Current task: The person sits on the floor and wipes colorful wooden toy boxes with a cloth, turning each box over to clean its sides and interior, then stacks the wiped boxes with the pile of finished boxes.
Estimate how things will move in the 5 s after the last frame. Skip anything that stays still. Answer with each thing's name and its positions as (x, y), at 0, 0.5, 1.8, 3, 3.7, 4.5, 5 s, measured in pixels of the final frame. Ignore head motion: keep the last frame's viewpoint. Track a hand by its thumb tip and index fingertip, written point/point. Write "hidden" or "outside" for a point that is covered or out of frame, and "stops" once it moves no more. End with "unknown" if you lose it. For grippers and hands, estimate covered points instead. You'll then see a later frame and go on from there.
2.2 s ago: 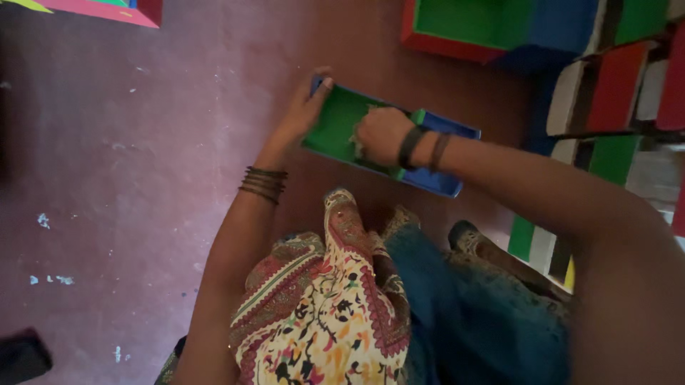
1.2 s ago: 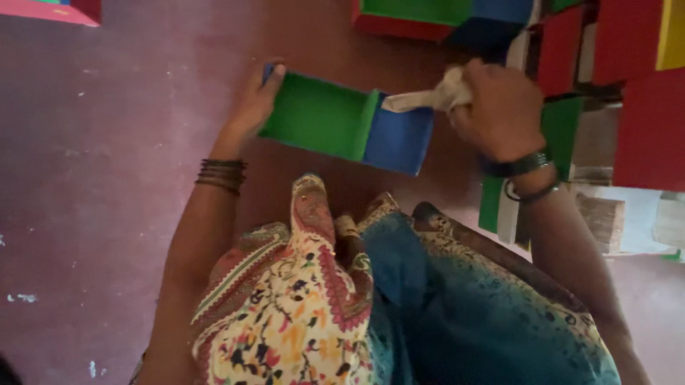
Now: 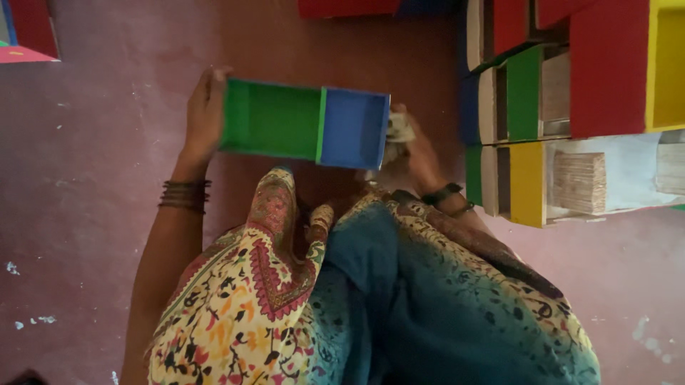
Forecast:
wooden toy truck box, green and blue with red and yellow sides: (305, 124) (305, 144) (310, 129) (326, 110) (368, 74) (333, 58) (360, 99)
beige wiping cloth: (396, 134) (393, 137) (369, 120) hidden (432, 119) (332, 172) outside
left hand: (219, 72)/(231, 69) (220, 101)/(230, 94) (268, 140)/(245, 69) (207, 108)/(173, 70) (306, 146)/(288, 53) (311, 139)/(306, 109) (332, 159)/(327, 111)
right hand: (409, 132)/(403, 114) (392, 139)/(378, 136) (384, 152)/(372, 113) (403, 150)/(396, 138) (450, 105)/(429, 91) (336, 211)/(321, 181) (414, 21)/outside

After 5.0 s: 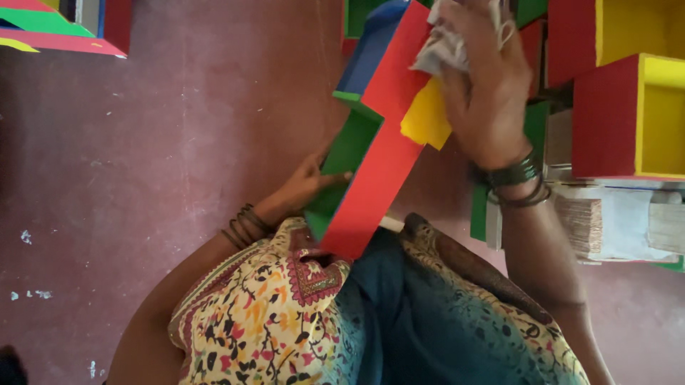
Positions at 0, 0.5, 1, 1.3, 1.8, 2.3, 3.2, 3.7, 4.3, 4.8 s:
wooden toy truck box, green and blue with red and yellow sides: (383, 128) (319, 74) (311, 80) (311, 80) (318, 96) (352, 104) (328, 99) (409, 179) (539, 384) outside
beige wiping cloth: (452, 41) (346, 189) (360, 195) (367, 158) (475, 126) (416, 100) (543, 207) outside hidden hidden
left hand: (351, 177)/(352, 135) (330, 169)/(337, 137) (323, 159)/(338, 147) (344, 166)/(352, 126) (331, 156)/(341, 131) (312, 157)/(326, 136) (336, 166)/(361, 151) (431, 236)/(474, 222) outside/(484, 340) outside/(465, 331)
right hand: (446, 64)/(439, 20) (330, 241)/(311, 221) (347, 233)/(330, 220) (346, 195)/(361, 162) (446, 146)/(482, 119) (408, 147)/(399, 112) (542, 259)/(518, 228) outside outside outside

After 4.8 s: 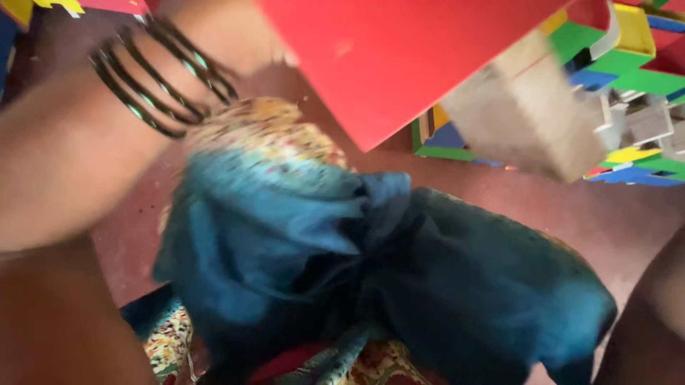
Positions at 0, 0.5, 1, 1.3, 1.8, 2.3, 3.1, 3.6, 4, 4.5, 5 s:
wooden toy truck box, green and blue with red and yellow sides: (428, 59) (364, 76) (289, 69) (265, 53) (230, 30) (290, 45) (399, 67) (484, 96) (548, 65) (544, 65) (540, 71)
beige wiping cloth: hidden hidden (419, 50) (350, 68) (300, 156) (334, 132) (394, 162) (427, 225) (472, 182) (471, 159) (475, 154)
left hand: (331, 46)/(369, 49) (293, 93)/(318, 74) (280, 148)/(292, 128) (249, 141)/(258, 121) (223, 126)/(222, 107) (279, 143)/(275, 116) (326, 116)/(340, 59) (422, 97)/(448, 46) (439, 123)/(438, 45) (444, 147)/(452, 70) (445, 157)/(454, 82)
right hand: (403, 130)/(414, 88) (616, 5)/outside (463, 45)/(470, 9) (356, 65)/(361, 44) (324, 141)/(318, 114) (332, 144)/(339, 120) (368, 160)/(387, 139) (460, 189)/(455, 178) (527, 153)/(503, 146) (526, 131)/(501, 131) (528, 122)/(504, 119)

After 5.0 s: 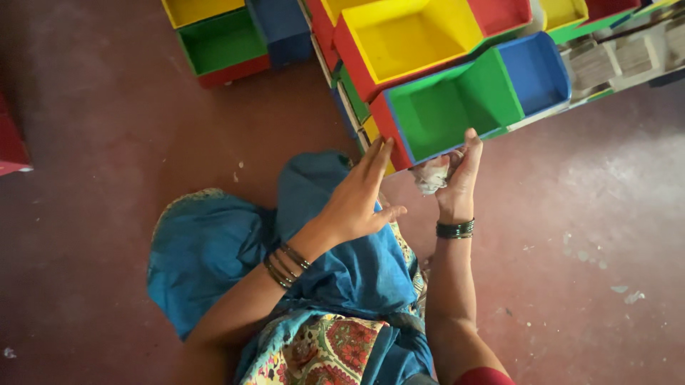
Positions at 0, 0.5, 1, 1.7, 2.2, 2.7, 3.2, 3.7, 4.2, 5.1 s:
wooden toy truck box, green and blue with red and yellow sides: (471, 102) (467, 98) (465, 100) (464, 103) (455, 110) stops
beige wiping cloth: (432, 175) (432, 173) (435, 174) (440, 175) (439, 193) (435, 200) (387, 194) (320, 201) (272, 131) (269, 150)
wooden toy truck box, green and blue with red and blue sides: (246, 42) (246, 42) (246, 42) (246, 42) (246, 42) (246, 42) (246, 42) (246, 42) (246, 42) (216, 72)
left hand: (405, 212)/(386, 137) (405, 209)/(386, 136) (403, 216)/(386, 147) (406, 223)/(390, 148) (402, 225)/(384, 147) (395, 222)/(382, 154) (373, 217)/(356, 150) (264, 180)/(256, 150) (187, 103)/(193, 99) (192, 88)/(183, 79)
right hand: (474, 133)/(449, 125) (474, 129)/(447, 122) (482, 135)/(452, 129) (447, 158)/(455, 147) (443, 177)/(450, 170) (437, 184)/(442, 177) (393, 190)/(395, 177) (332, 200)/(324, 190) (282, 93)/(276, 104) (277, 122)/(275, 122)

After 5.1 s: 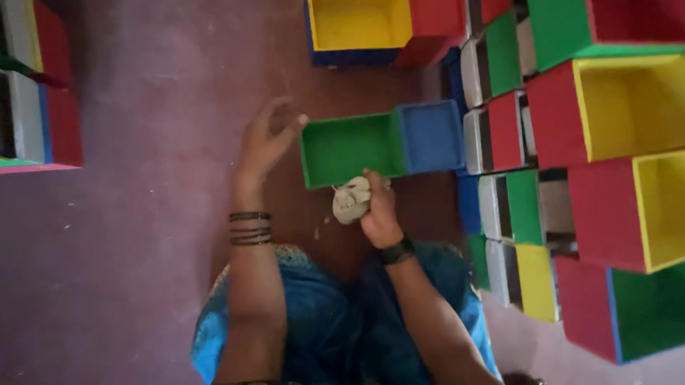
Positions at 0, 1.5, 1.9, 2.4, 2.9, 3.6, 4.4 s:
beige wiping cloth: (351, 200) (404, 152) (348, 143) (315, 159) (399, 139) (305, 198) (476, 120)
wooden toy truck box, green and blue with red and blue sides: (382, 144) (363, 158) (370, 152) stops
left hand: (303, 120)/(289, 101) (301, 148)/(307, 128) (305, 126)/(304, 120) (303, 124)/(302, 118) (301, 126)/(300, 119) (300, 127)/(297, 114) (299, 124)/(293, 116)
right hand: (371, 173)/(366, 169) (399, 157)/(401, 132) (348, 165)/(338, 151) (323, 183)/(318, 181) (407, 146)/(411, 123) (321, 226)/(309, 214) (466, 149)/(475, 132)

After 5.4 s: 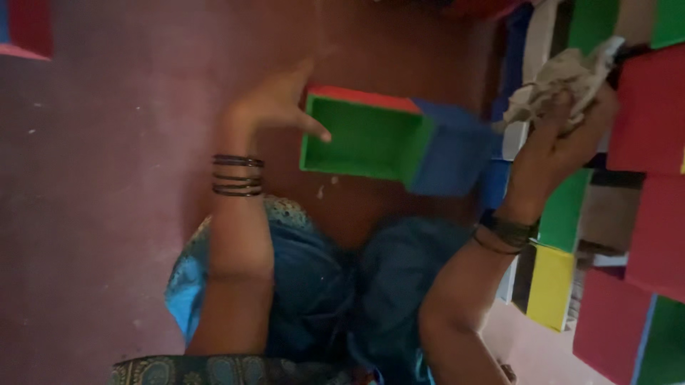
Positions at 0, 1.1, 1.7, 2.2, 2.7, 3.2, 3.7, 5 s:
beige wiping cloth: (559, 86) (479, 147) (470, 164) (456, 169) (442, 173) (429, 178) (482, 172) (459, 93)
wooden toy truck box, green and blue with red and blue sides: (396, 139) (386, 147) (381, 147) (388, 134) (385, 131) (388, 117) (391, 107) (389, 108)
left hand: (323, 140)/(330, 47) (316, 146)/(342, 42) (315, 143)/(339, 53) (326, 111)/(336, 66) (328, 102)/(330, 65) (326, 77)/(309, 63) (322, 68)/(304, 60) (321, 70)/(310, 50)
right hand: (555, 95)/(571, 79) (488, 161)/(482, 149) (466, 164)/(453, 152) (465, 155)/(455, 145) (463, 155)/(456, 149) (440, 169)/(448, 166) (495, 166)/(504, 147) (443, 135)/(445, 107)

